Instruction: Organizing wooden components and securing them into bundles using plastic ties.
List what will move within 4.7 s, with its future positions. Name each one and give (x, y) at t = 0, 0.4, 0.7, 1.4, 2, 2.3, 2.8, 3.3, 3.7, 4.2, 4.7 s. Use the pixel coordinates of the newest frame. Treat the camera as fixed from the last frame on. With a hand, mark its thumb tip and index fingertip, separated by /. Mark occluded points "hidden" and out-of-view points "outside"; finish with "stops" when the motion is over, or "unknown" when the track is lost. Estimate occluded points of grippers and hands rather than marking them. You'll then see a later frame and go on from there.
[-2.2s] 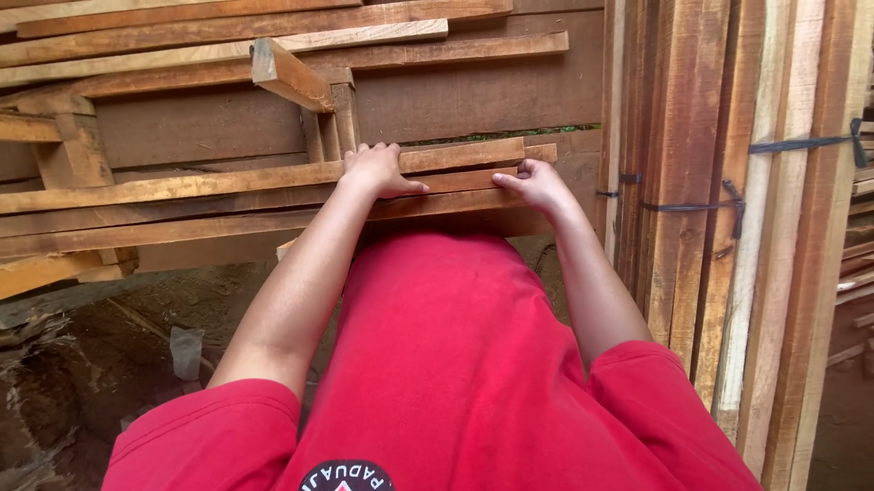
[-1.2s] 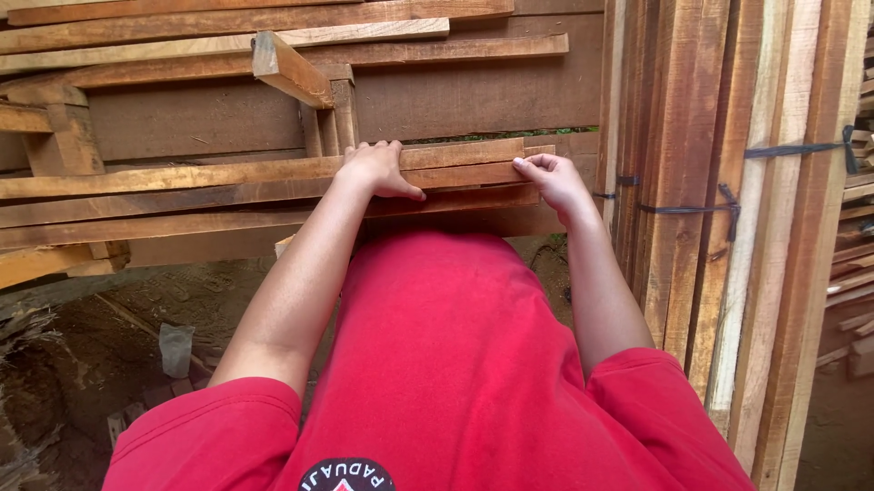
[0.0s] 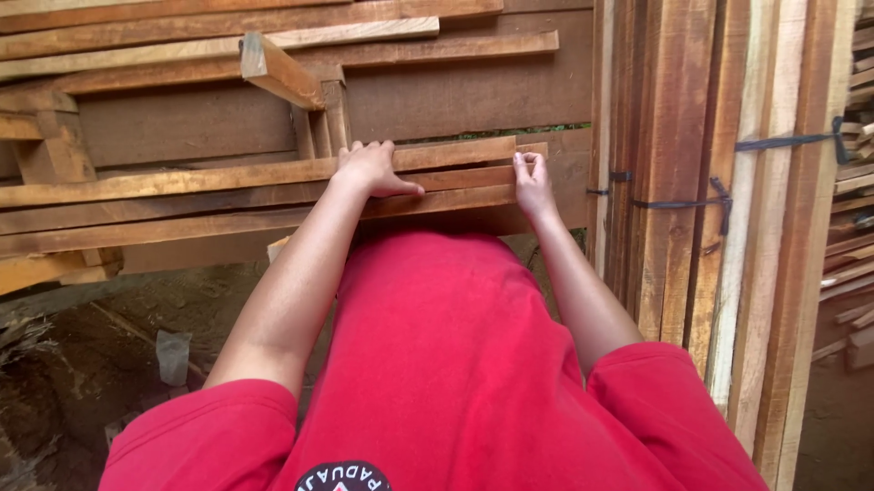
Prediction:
left hand: (422, 190)/(389, 156) (418, 182)/(387, 158) (412, 175)/(393, 161) (438, 171)/(420, 154) (442, 170)/(424, 155) (436, 172)/(421, 152) (413, 217)/(416, 133) (407, 216)/(410, 146) (411, 212)/(413, 141) (411, 215)/(409, 141) (406, 209)/(410, 138)
right hand: (515, 155)/(518, 159) (505, 143)/(510, 147) (497, 148)/(505, 150) (541, 125)/(546, 129) (512, 169)/(512, 181) (550, 138)/(551, 143) (552, 119)/(542, 139) (547, 119)/(538, 139) (569, 147)/(549, 162) (530, 139)/(529, 142) (546, 125)/(536, 137)

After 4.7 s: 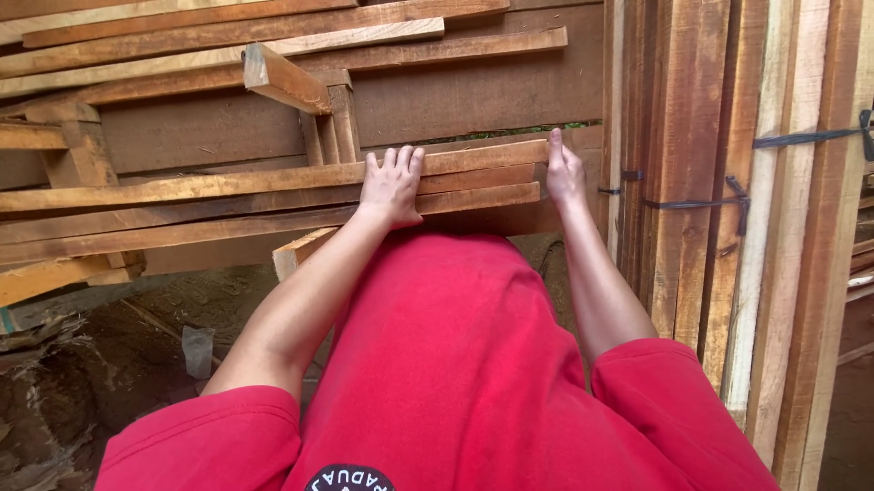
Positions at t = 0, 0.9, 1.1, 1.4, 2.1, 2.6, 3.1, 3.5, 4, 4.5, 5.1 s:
stack of long wooden slats: (259, 202) (264, 205) (263, 195) (265, 203) (265, 208) (270, 208) (266, 209) (254, 205) (233, 217) (227, 221) (182, 208)
left hand: (414, 218)/(417, 148) (416, 216)/(417, 147) (417, 217)/(420, 149) (420, 219)/(422, 150) (421, 222)/(423, 154) (425, 226)/(422, 155) (429, 225)/(422, 154) (443, 192)/(405, 179) (303, 202)/(278, 178) (279, 241)/(256, 177) (235, 235)/(234, 229)
right hand: (553, 132)/(544, 143) (556, 177)/(554, 178) (549, 182)/(546, 185) (572, 151)/(561, 154) (559, 141)/(542, 154) (541, 142)/(537, 129) (520, 137)/(533, 120) (458, 161)/(465, 150) (454, 150)/(460, 151) (435, 152)/(451, 133) (214, 204)/(255, 174)

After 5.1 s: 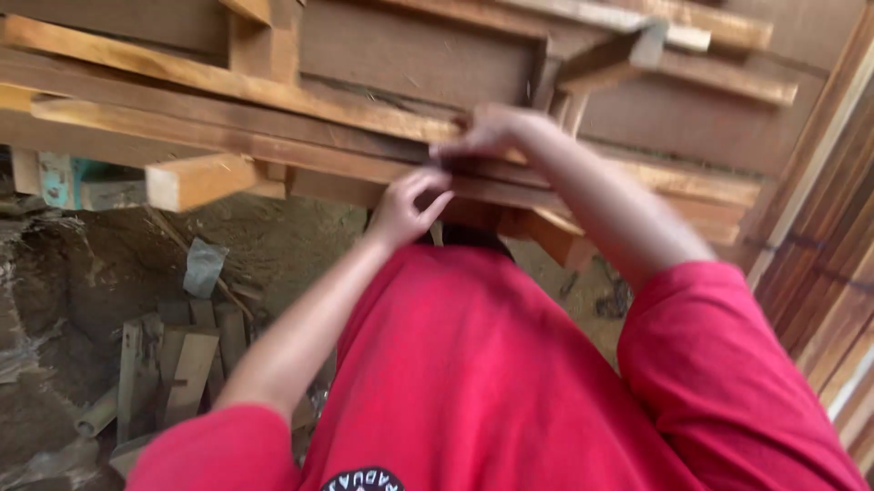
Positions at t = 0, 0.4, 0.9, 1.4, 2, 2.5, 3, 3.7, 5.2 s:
stack of long wooden slats: (389, 146) (409, 164) (404, 166) (409, 149) (402, 144) (409, 149) (423, 143) (431, 142) (416, 132)
left hand: (453, 195)/(449, 187) (338, 145)/(361, 153) (355, 150)/(370, 156) (360, 131)/(373, 141) (342, 133)/(370, 140) (345, 131)/(371, 142) (334, 125)/(352, 137) (335, 129)/(350, 135) (339, 124)/(365, 135)
right hand: (439, 155)/(460, 131) (402, 141)/(428, 138) (414, 146)/(435, 143) (418, 136)/(438, 128) (407, 121)/(442, 120) (497, 174)/(478, 213) (547, 147)/(523, 156) (540, 145)/(522, 148) (436, 111)/(456, 93)

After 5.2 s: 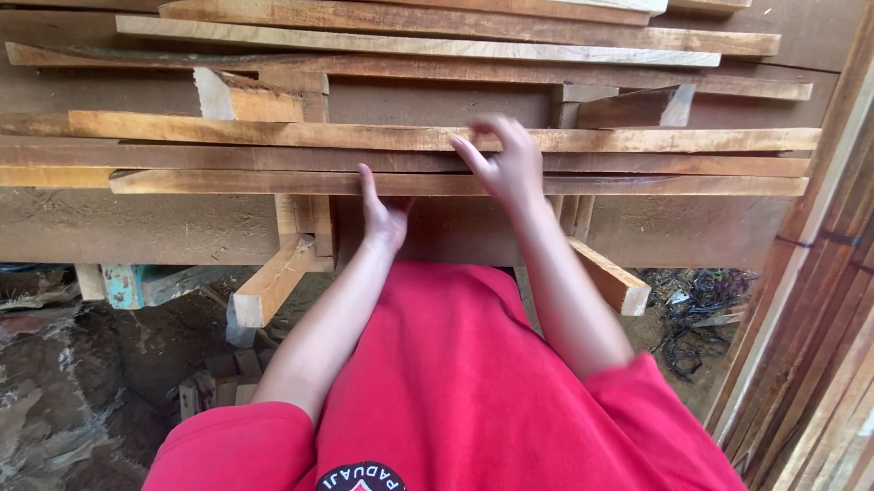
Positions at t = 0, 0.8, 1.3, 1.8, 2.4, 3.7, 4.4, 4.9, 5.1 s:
stack of long wooden slats: (426, 162) (431, 173) (434, 163) (425, 151) (430, 147) (391, 115) stops
left hand: (356, 164)/(375, 169) (384, 152)/(397, 161) (391, 152)/(422, 172) (436, 194)/(420, 108) (401, 166)/(416, 103) (28, 221)/(6, 198) outside outside outside
right hand: (452, 144)/(468, 125) (404, 164)/(432, 141) (420, 176)/(444, 115) (463, 199)/(472, 111) (461, 186)/(476, 109) (1, 240)/outside outside outside outside

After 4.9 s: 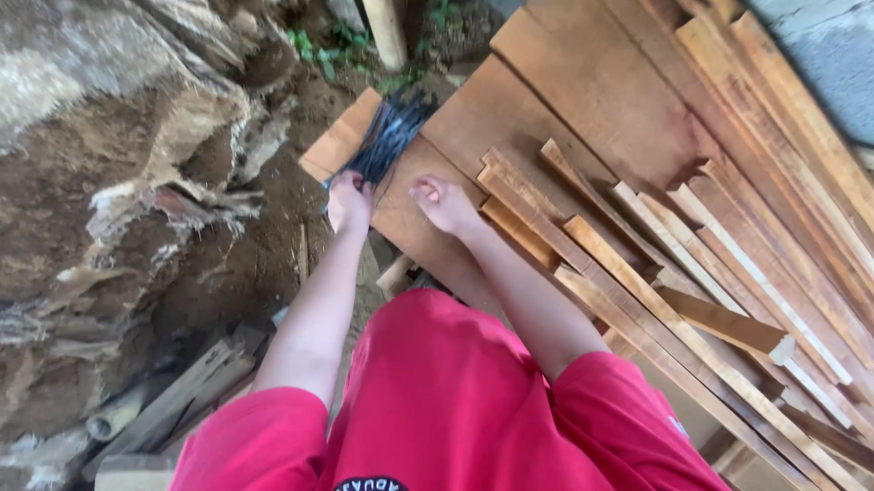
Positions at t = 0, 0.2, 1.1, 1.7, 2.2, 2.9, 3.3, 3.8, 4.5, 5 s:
black plastic tie: hidden hidden (551, 271) (594, 291) (576, 299) (619, 336) (588, 307) (680, 286) (659, 281) (639, 279)
left hand: (368, 187)/(361, 182) (372, 184)/(366, 180) (499, 270)/(497, 269) (551, 266)/(561, 262) (556, 263)/(557, 260) (569, 311)/(568, 316) (581, 337)/(584, 336) (615, 314)/(609, 323) (613, 294)/(607, 308) (621, 304)/(614, 319)
right hand: (415, 195)/(413, 187) (412, 192)/(410, 186) (597, 205)/(596, 197) (617, 234)/(614, 226) (602, 247)/(609, 253) (660, 288)/(653, 272) (632, 286)/(632, 273) (651, 278)/(643, 289) (655, 282)/(648, 287) (642, 289)/(639, 286)

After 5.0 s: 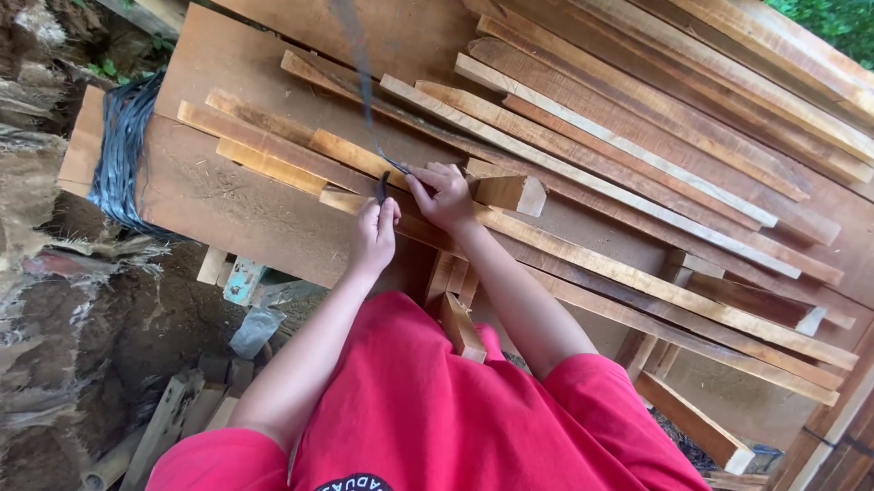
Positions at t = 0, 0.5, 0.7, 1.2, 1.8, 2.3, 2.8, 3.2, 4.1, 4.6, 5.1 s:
black plastic tie: (399, 168) (394, 166) (397, 167) (406, 172) (408, 172) (406, 177) (406, 184) (405, 176) (407, 183) (421, 148) (405, 172)
left hand: (390, 201)/(399, 220) (413, 160)/(415, 163) (427, 163)/(417, 180) (411, 178)/(407, 183) (418, 176)/(417, 174) (421, 179)/(417, 176) (414, 168)/(412, 167) (404, 172)/(423, 183) (381, 154)/(393, 187) (431, 106)/(435, 139) (412, 180)/(411, 177)
right hand: (408, 177)/(406, 175) (412, 187)/(410, 186) (411, 180)/(415, 188) (420, 166)/(419, 177) (423, 161)/(435, 158) (422, 185)/(419, 187) (420, 192)/(419, 182) (422, 154)/(419, 163) (432, 141)/(422, 152) stops

